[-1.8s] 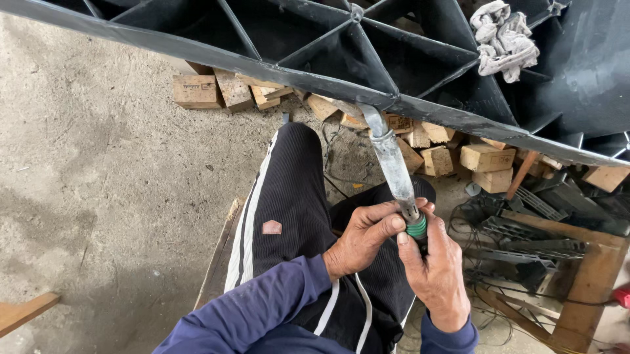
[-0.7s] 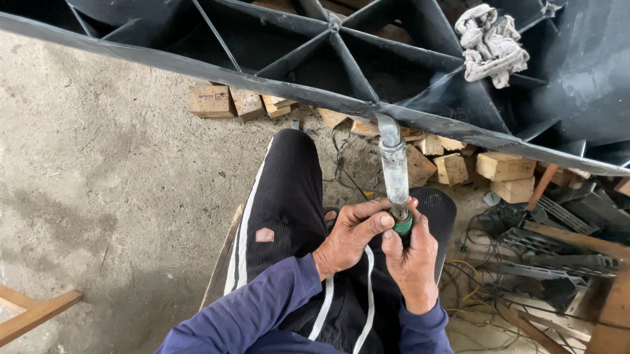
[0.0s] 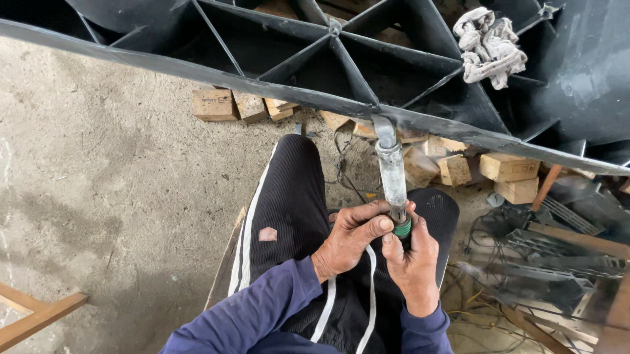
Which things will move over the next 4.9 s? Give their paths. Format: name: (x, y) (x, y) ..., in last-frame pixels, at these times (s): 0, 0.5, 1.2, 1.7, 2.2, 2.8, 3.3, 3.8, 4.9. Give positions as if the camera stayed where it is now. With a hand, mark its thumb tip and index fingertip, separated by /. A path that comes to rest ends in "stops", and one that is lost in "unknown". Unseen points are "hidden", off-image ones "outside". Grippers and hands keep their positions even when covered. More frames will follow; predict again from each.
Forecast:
soldering iron with green handle: (395, 190) (383, 188) (406, 188) (408, 187) (398, 188) (389, 190) (389, 196) (406, 199) (420, 202)
left hand: (388, 222)/(406, 206) (381, 222)/(403, 208) (394, 225)/(415, 213) (405, 223)/(426, 208) (397, 223)/(415, 211) (381, 222)/(399, 210) (381, 228)/(407, 216) (398, 233)/(424, 220) (413, 235)/(439, 225)
right hand: (385, 231)/(406, 203) (380, 236)/(402, 210) (394, 235)/(415, 208) (402, 233)/(428, 205) (394, 234)/(416, 207) (380, 233)/(398, 209) (382, 240)/(396, 219) (400, 243)/(415, 219) (414, 246)/(431, 221)

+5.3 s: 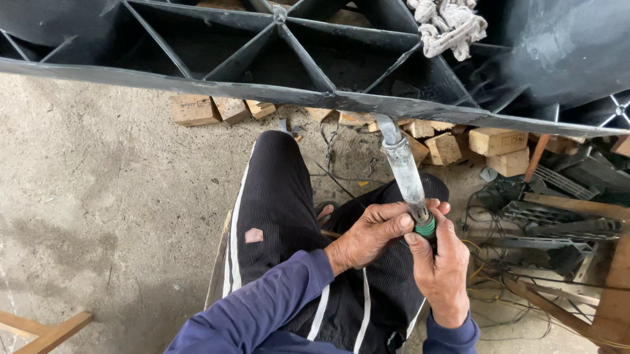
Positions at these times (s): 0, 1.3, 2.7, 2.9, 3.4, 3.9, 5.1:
soldering iron with green handle: (411, 186) (404, 180) (373, 177) (366, 177) (357, 175) (348, 174) (332, 177)
left hand: (406, 220)/(434, 208) (402, 213)/(425, 202) (371, 212)/(399, 194) (364, 210)/(392, 193) (353, 207)/(382, 190) (347, 205)/(374, 188) (330, 210)/(354, 192)
right hand: (410, 231)/(427, 206) (404, 222)/(422, 194) (377, 221)/(394, 195) (369, 219)/(385, 194) (362, 217)/(377, 191) (355, 216)/(368, 192) (336, 222)/(349, 198)

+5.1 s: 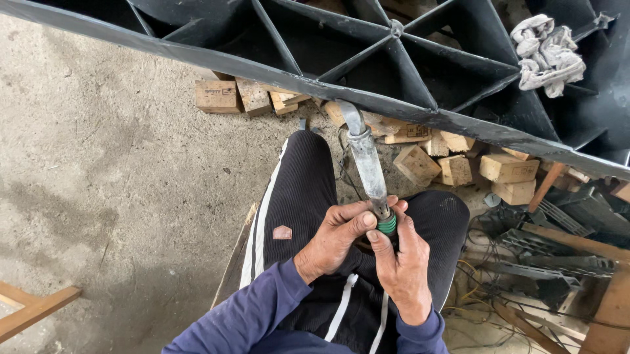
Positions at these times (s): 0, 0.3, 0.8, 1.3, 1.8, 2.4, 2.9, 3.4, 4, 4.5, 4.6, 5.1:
soldering iron with green handle: (374, 183) (377, 183) (384, 185) (378, 183) (381, 186) (412, 193) (452, 244) (429, 232) (414, 222) (421, 225) stops
crumpled gray-white rag: (547, 55) (547, 55) (547, 55) (547, 55) (547, 55) (547, 55) (532, 59) (425, 75) (335, 88) (388, 121) (380, 117) (351, 106)
left hand: (373, 215)/(393, 201) (372, 216)/(396, 206) (378, 218)/(400, 205) (376, 217)/(400, 203) (378, 218)/(401, 206) (406, 225)/(429, 212) (518, 149)/(557, 95) (504, 37)/(561, 20) (354, 104)/(340, 89) (402, 138)/(413, 123) (393, 134)/(408, 117) (384, 127)/(379, 124)
right hand: (372, 228)/(385, 206) (371, 229)/(390, 206) (374, 231)/(393, 208) (376, 231)/(390, 210) (375, 231)/(393, 207) (405, 234)/(427, 211) (417, 284)/(408, 250) (403, 274)/(392, 244) (389, 265)/(383, 241) (397, 265)/(390, 242) stops

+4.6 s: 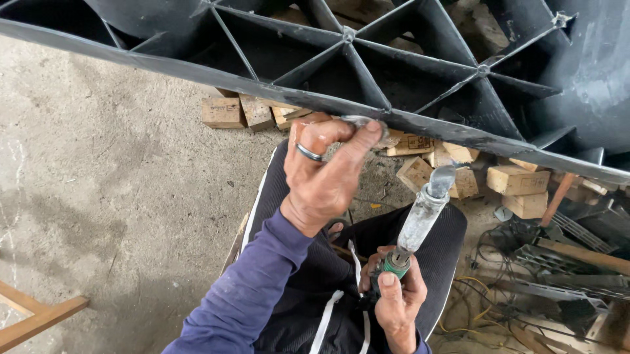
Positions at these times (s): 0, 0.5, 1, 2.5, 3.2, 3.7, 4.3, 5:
soldering iron with green handle: (413, 232) (417, 233) (395, 209) (404, 193) (416, 197) (430, 205) (462, 212) (465, 214)
crumpled gray-white rag: (362, 125) (336, 115) hidden hidden hidden hidden hidden hidden
left hand: (368, 139)/(375, 121) (361, 133)/(354, 130) (374, 130)/(388, 109) (456, 99)/(459, 95) (445, 101)/(461, 105) (469, 116)/(468, 102) (485, 115)/(485, 107) (490, 121)/(484, 111)
right hand: (386, 274)/(382, 251) (388, 272)/(385, 250) (381, 251)/(390, 229) (394, 233)/(407, 211) (405, 235)/(425, 215) (422, 243)/(437, 223) (455, 251)/(483, 226) (460, 253)/(493, 228)

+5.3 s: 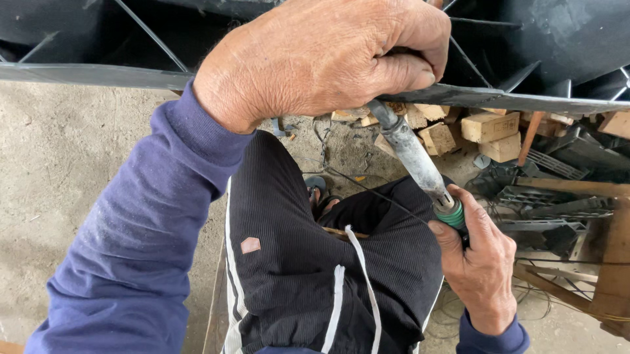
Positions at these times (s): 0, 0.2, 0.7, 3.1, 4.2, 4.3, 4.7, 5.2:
soldering iron with green handle: (429, 178) (426, 180) (444, 182) (411, 185) (390, 173) (387, 172) (390, 171) (397, 172)
crumpled gray-white rag: hidden hidden hidden hidden (405, 32) (407, 31) (417, 24) (418, 27)
left hand: (425, 83)/(421, 72) (425, 83)/(421, 72) (419, 84)/(418, 78) (343, 8)/(359, 1) (422, 58)/(437, 30) (419, 59)/(435, 30) (434, 58)/(442, 26) (431, 61)/(446, 27)
right hand: (430, 218)/(455, 186) (428, 221)/(454, 189) (445, 222)/(471, 190) (408, 223)/(430, 196) (376, 198)/(382, 198) (374, 197)/(379, 197) (376, 194)/(383, 192) (382, 197)/(382, 195)

